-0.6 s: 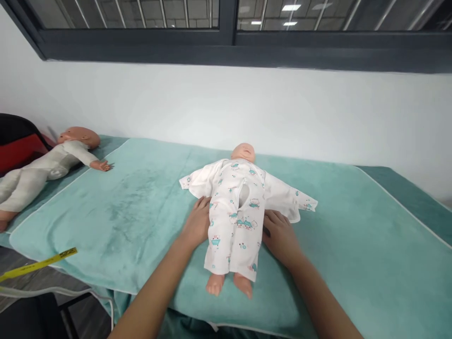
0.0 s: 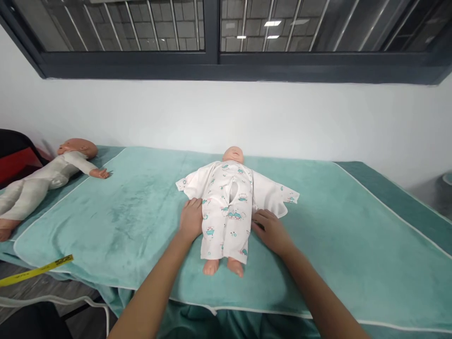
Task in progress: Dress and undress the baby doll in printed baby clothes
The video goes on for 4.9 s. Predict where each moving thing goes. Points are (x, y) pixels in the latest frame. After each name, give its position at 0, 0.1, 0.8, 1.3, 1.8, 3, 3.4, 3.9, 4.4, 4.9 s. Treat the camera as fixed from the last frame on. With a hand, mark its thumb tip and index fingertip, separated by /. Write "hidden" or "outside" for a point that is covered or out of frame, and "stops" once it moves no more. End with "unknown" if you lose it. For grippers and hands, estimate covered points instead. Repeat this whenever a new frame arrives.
printed baby shirt: (232, 184) (232, 184) (230, 183) (228, 193) (230, 197) (230, 196) (231, 196) (231, 197) (231, 196) (230, 193)
left hand: (208, 213)/(208, 215) (206, 214)/(206, 218) (197, 174)/(197, 176) (220, 160)/(221, 161) (231, 159)/(233, 161) (232, 156)/(231, 157) (234, 156)/(232, 158) (234, 160)/(233, 158) (230, 159)/(230, 157) (229, 171)/(229, 173)
right hand: (251, 222)/(248, 224) (259, 215)/(255, 216) (263, 179)/(266, 183) (240, 157)/(244, 167) (235, 162)/(238, 169) (233, 158)/(233, 161) (233, 161)/(232, 162) (231, 164)/(232, 161) (236, 159)/(239, 163) (231, 175)/(239, 179)

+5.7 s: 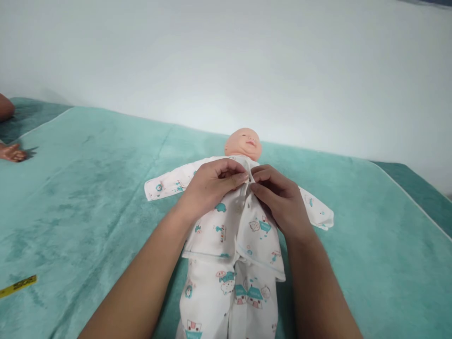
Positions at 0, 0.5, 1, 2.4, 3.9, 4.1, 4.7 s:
left hand: (249, 175)/(246, 179) (252, 177)/(247, 178) (242, 185)/(243, 180) (234, 214)/(235, 214) (244, 209)/(234, 217) stops
right hand: (253, 186)/(255, 190) (254, 184)/(252, 184) (245, 192)/(248, 182) (238, 219)/(256, 229) (248, 217)/(245, 215) (247, 216)/(244, 216) (241, 218)/(246, 213)

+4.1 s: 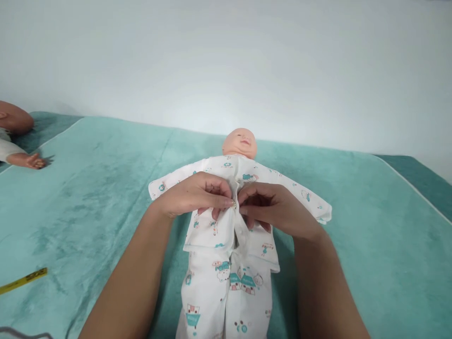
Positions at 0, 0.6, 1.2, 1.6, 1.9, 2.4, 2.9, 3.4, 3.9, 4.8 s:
left hand: (235, 204)/(228, 210) (236, 204)/(228, 210) (226, 209)/(230, 211) (229, 207)/(231, 211) (226, 209)/(230, 212) (228, 206)/(230, 213) (229, 206)/(230, 210) (233, 206)/(230, 208) (237, 205)/(227, 213) (181, 250)/(180, 240)
right hand: (240, 209)/(238, 209) (235, 212)/(240, 207) (238, 214)/(242, 207) (236, 211)/(244, 206) (235, 212)/(243, 205) (236, 212)/(243, 206) (235, 206)/(241, 205) (234, 206)/(241, 203) (238, 198)/(243, 204) (304, 294)/(297, 278)

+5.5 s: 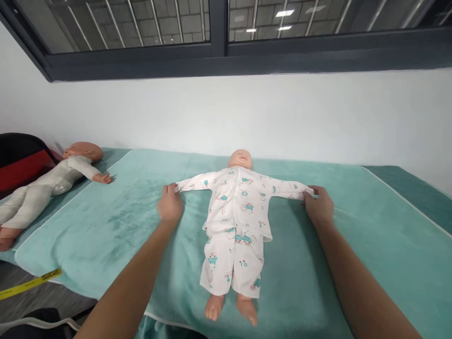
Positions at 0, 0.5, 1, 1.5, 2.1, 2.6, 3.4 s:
baby doll: (238, 207) (238, 207) (238, 189) stops
printed baby shirt: (238, 201) (237, 200) (238, 181) stops
printed baby pants: (234, 254) (234, 254) (238, 223) (241, 223) (239, 228) (239, 231) (239, 233)
left hand: (176, 192)/(176, 186) (179, 196)/(181, 191) (231, 194)/(223, 183) (216, 222)/(214, 211) (225, 274)/(227, 266) (223, 278)/(233, 269) outside
right hand: (305, 193)/(307, 188) (292, 200)/(289, 200) (261, 181)/(258, 177) (264, 211)/(264, 199) (238, 275)/(236, 281) (271, 275)/(262, 258) (291, 268)/(293, 264)

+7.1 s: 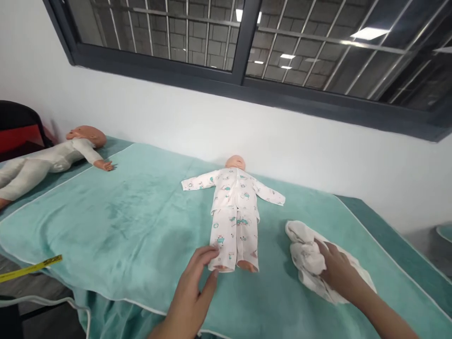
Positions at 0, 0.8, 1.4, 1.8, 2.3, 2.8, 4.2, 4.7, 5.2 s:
left hand: (214, 271)/(221, 255) (231, 175)/(237, 170) (231, 182)/(239, 179) (231, 182)/(240, 179) (232, 188)/(238, 182) (232, 193)/(239, 190) (205, 177)/(201, 176) (212, 175)/(212, 168) (207, 172)/(205, 177)

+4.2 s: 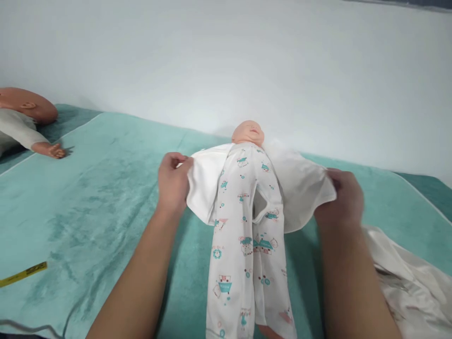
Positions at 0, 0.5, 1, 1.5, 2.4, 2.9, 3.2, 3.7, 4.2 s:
baby doll: (249, 191) (249, 191) (249, 191) (247, 193) (253, 198) (255, 197) (255, 197) (251, 197) (235, 195)
printed baby shirt: (251, 184) (249, 181) (245, 180) (233, 182) (229, 186) (245, 187) (250, 187) (266, 186) (275, 192)
left hand: (195, 164)/(188, 163) (209, 159)/(209, 147) (202, 153)/(200, 159) (202, 153)/(202, 159) (196, 170)/(197, 152) (190, 170)/(191, 161) (194, 167)/(193, 157) (286, 176)/(281, 165) (269, 175)/(269, 168)

